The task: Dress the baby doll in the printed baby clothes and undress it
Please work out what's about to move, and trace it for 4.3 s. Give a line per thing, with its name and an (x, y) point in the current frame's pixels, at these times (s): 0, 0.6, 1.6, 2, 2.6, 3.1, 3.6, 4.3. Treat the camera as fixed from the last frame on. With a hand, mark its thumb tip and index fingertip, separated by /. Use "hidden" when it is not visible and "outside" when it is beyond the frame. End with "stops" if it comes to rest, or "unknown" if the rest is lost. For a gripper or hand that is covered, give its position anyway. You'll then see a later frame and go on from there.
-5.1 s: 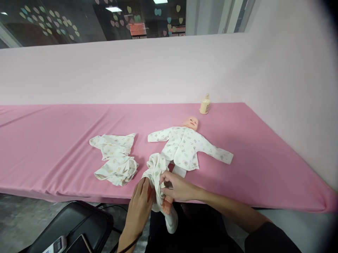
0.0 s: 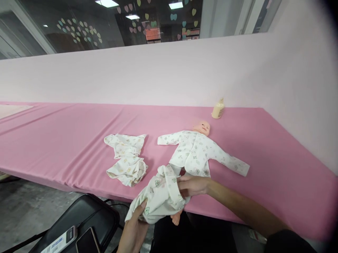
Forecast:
white printed baby pants: (160, 195) (161, 193) (161, 209) (168, 207) (171, 197) (174, 199) (178, 197) (177, 195)
left hand: (146, 198)/(150, 188) (169, 209)/(167, 203) (167, 220)/(163, 207) (175, 213)/(170, 195) (184, 212)/(180, 200) (193, 214)/(185, 205) (191, 214)/(182, 198) (197, 218)/(190, 202)
right hand: (171, 187)/(168, 191) (168, 213)/(165, 215) (178, 201)/(177, 204) (179, 204)/(175, 197) (183, 225)/(181, 215) (187, 223)/(186, 210) (196, 184)/(194, 183) (195, 195)/(199, 195)

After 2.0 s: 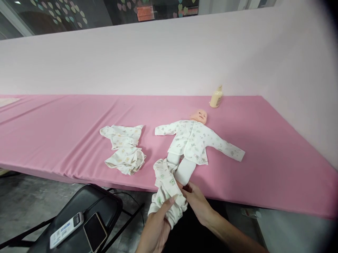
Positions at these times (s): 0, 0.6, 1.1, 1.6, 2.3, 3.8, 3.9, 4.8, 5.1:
white printed baby pants: (166, 192) (169, 183) (171, 185) (176, 183) (174, 182) (180, 177) (179, 177) (180, 175) (182, 173)
left hand: (173, 196)/(168, 181) (182, 195)/(178, 185) (190, 196)/(182, 189) (188, 197)/(180, 183) (194, 199)/(187, 186) (190, 201)/(186, 189) (191, 201)/(187, 189) (188, 199)/(186, 202) (186, 201)/(186, 197)
right hand: (177, 188)/(173, 182) (181, 206)/(179, 198) (184, 204)/(184, 193) (193, 170)/(191, 169) (193, 180)/(196, 180) (204, 168)/(202, 166) (201, 172)/(200, 168) (201, 176)/(205, 177) (202, 167)/(204, 167)

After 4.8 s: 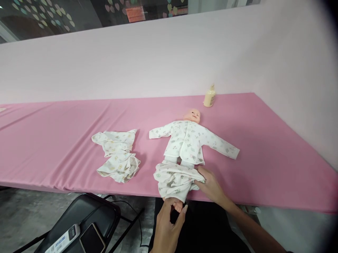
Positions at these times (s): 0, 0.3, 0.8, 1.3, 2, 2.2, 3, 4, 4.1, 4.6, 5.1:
white printed baby pants: (176, 180) (178, 177) (178, 178) (180, 174) (179, 178) stops
white printed long-sleeved baby shirt: (185, 140) (185, 140) (185, 140) (185, 140) (182, 138) (181, 137) (184, 135) (187, 134) (187, 134) (188, 130) (186, 129)
left hand: (184, 206)/(181, 208) (182, 208)/(182, 204) (181, 206)/(179, 195) (181, 206)/(181, 197) (168, 153)/(169, 152) (164, 150)/(166, 152) (167, 144)/(170, 136) (168, 137)/(168, 125) (167, 136)/(168, 123) (168, 132)/(170, 125) (170, 129)/(170, 129)
right hand: (197, 180)/(201, 181) (197, 170)/(199, 170) (207, 177)/(200, 174) (206, 151)/(202, 149) (190, 147)/(199, 150) (191, 154)/(199, 154) (192, 156)/(190, 154) (203, 146)/(207, 131) (203, 145)/(207, 129) (209, 138)/(205, 131) (204, 135)/(202, 134)

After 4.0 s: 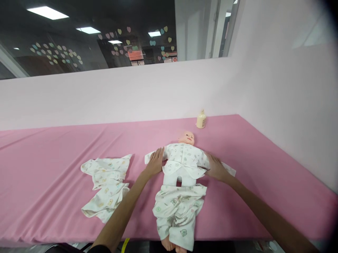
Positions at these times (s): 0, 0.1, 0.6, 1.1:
left hand: (165, 162)/(165, 149) (164, 161)/(165, 147) (165, 156)/(167, 149) (167, 153)/(167, 153)
right hand: (201, 169)/(203, 153) (201, 168)/(203, 151) (205, 161)/(202, 153) (200, 158)/(199, 157)

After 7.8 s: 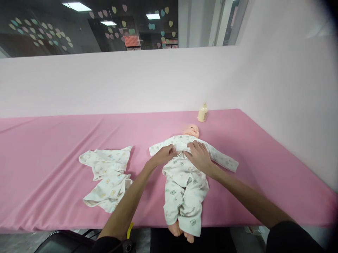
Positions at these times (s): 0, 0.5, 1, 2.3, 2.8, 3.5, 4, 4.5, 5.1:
white printed baby pants: (185, 191) (186, 192) (185, 190) (186, 190) (185, 188) (187, 185) (192, 183) (192, 189) (192, 189)
white printed long-sleeved baby shirt: (184, 143) (184, 143) (184, 143) (184, 143) (184, 143) (184, 143) (200, 140) (201, 141) (201, 146)
left hand: (179, 153)/(175, 155) (176, 151)/(175, 150) (173, 140)/(173, 143) (171, 140)/(176, 143) (170, 140)/(176, 140) (172, 142)/(177, 144) (175, 142)/(178, 145) (182, 146)/(177, 143) (177, 147)/(176, 142)
right hand: (185, 151)/(188, 148) (187, 153)/(188, 151) (188, 148)/(192, 151) (176, 153)/(179, 153) (178, 143)/(177, 142) (198, 143)/(198, 141) (205, 155)/(204, 157) (203, 147)/(204, 147) (213, 158)/(213, 159)

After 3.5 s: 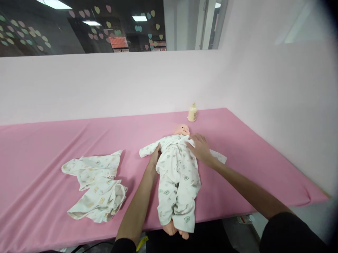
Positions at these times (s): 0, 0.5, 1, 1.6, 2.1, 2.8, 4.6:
white printed long-sleeved baby shirt: (178, 141) (193, 139) (195, 140) (194, 144) (190, 146) (187, 148) (186, 157)
left hand: (162, 144)/(168, 146) (166, 143)/(169, 146) (173, 146)/(168, 145) (168, 148)/(167, 143) (162, 150)/(163, 149) (161, 161)/(162, 161) (175, 143)/(177, 143)
right hand: (187, 143)/(188, 141) (195, 154)/(194, 156) (193, 146)/(194, 146) (203, 156)/(203, 157) (206, 165)/(206, 164) (196, 166)/(196, 170) unknown

